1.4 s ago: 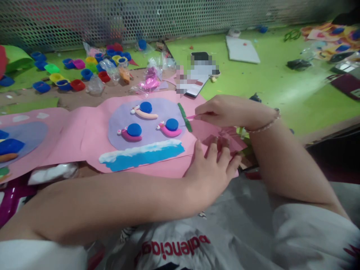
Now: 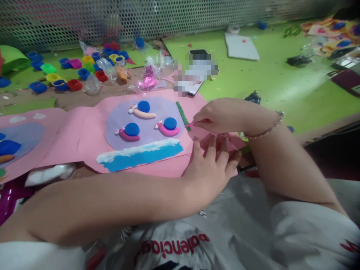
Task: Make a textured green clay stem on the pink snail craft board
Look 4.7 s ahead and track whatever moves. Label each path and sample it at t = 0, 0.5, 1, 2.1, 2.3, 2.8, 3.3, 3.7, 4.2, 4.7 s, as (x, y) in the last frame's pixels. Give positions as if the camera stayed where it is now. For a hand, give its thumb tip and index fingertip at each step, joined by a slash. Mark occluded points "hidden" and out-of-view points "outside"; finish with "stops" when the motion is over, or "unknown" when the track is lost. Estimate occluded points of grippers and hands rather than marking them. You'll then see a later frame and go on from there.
left hand: (227, 169)/(237, 151) (225, 172)/(237, 152) (224, 170)/(236, 152) (225, 170)/(237, 152) (227, 169)/(237, 152) (227, 169)/(237, 152) (225, 170)/(237, 151) (229, 169)/(237, 151) (225, 174)/(236, 151) (225, 176)/(237, 151)
right hand: (201, 122)/(209, 129) (201, 124)/(209, 129) (201, 124)/(209, 128) (201, 127)/(212, 130) (200, 128)/(213, 129) (200, 128)/(213, 129) (200, 128)/(212, 130) (202, 127)/(213, 132) (206, 127)/(216, 132) (198, 127)/(204, 134)

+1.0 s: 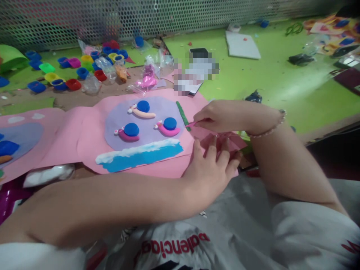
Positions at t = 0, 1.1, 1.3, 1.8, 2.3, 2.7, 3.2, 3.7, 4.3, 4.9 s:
left hand: (225, 171)/(237, 152) (226, 170)/(238, 152) (228, 170)/(238, 152) (227, 170)/(238, 152) (226, 170)/(238, 151) (230, 170)/(238, 152) (226, 174)/(237, 151) (225, 176)/(238, 151) (223, 176)/(237, 152) (221, 177)/(237, 151)
right hand: (202, 124)/(210, 128) (201, 128)/(212, 130) (201, 129)/(213, 130) (201, 128)/(214, 130) (200, 128)/(213, 130) (203, 127)/(214, 132) (206, 127)/(217, 132) (199, 128)/(205, 134) (201, 125)/(206, 127) (195, 128)/(197, 133)

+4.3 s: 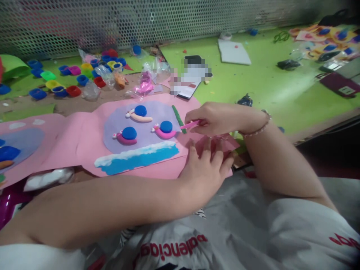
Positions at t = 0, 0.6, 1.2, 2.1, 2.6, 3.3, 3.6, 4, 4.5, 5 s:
pink plastic clay tool: (191, 124) (186, 131) (187, 129) (197, 119) (191, 127) (190, 125) (190, 125) (190, 126) (189, 133) (189, 132)
right hand: (196, 127)/(200, 129) (190, 131)/(192, 135) (190, 130)/(196, 133) (197, 119)/(210, 124) (190, 125)/(205, 130) (188, 124)/(201, 130) (189, 124)/(201, 129) (188, 125)/(202, 131) (194, 133)/(207, 137) (195, 133)/(210, 137)

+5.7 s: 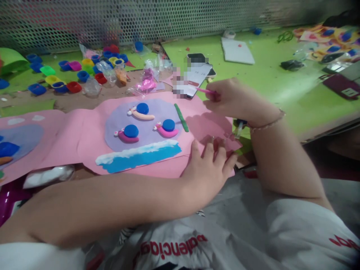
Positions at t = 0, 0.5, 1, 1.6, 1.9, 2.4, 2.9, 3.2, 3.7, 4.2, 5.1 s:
pink plastic clay tool: (207, 92) (205, 110) (189, 112) (190, 111) (188, 115) (190, 110) (194, 92) (203, 92) (207, 96) (198, 102) (199, 103)
left hand: (224, 172)/(234, 152) (220, 173)/(234, 152) (218, 175)/(233, 153) (219, 174)/(233, 152) (218, 176)/(233, 152) (218, 177)/(233, 153) (218, 176)/(232, 152) (220, 175)/(234, 151) stops
right hand: (209, 106)/(219, 101) (196, 115)/(209, 116) (185, 131)/(190, 117) (186, 129)/(191, 118) (184, 133)/(189, 121) (184, 118)/(184, 110) (195, 92)/(184, 92) (200, 81)/(195, 99) (199, 99)/(193, 102) (190, 107)/(186, 110) (192, 109)/(186, 111)

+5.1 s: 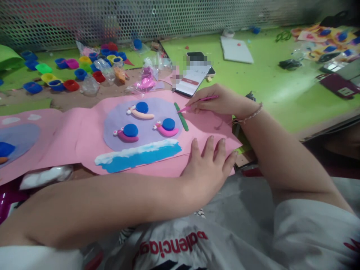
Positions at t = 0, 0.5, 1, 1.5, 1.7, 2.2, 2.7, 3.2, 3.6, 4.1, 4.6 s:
right hand: (192, 108)/(186, 110) (192, 107)/(187, 109) (191, 108)/(186, 110) (191, 109)/(187, 111) (192, 108)/(188, 110) (192, 103)/(189, 105) (193, 103)/(187, 105) (193, 101)/(186, 105) (192, 104)/(186, 106) (194, 104)/(187, 106) (193, 101)/(188, 103)

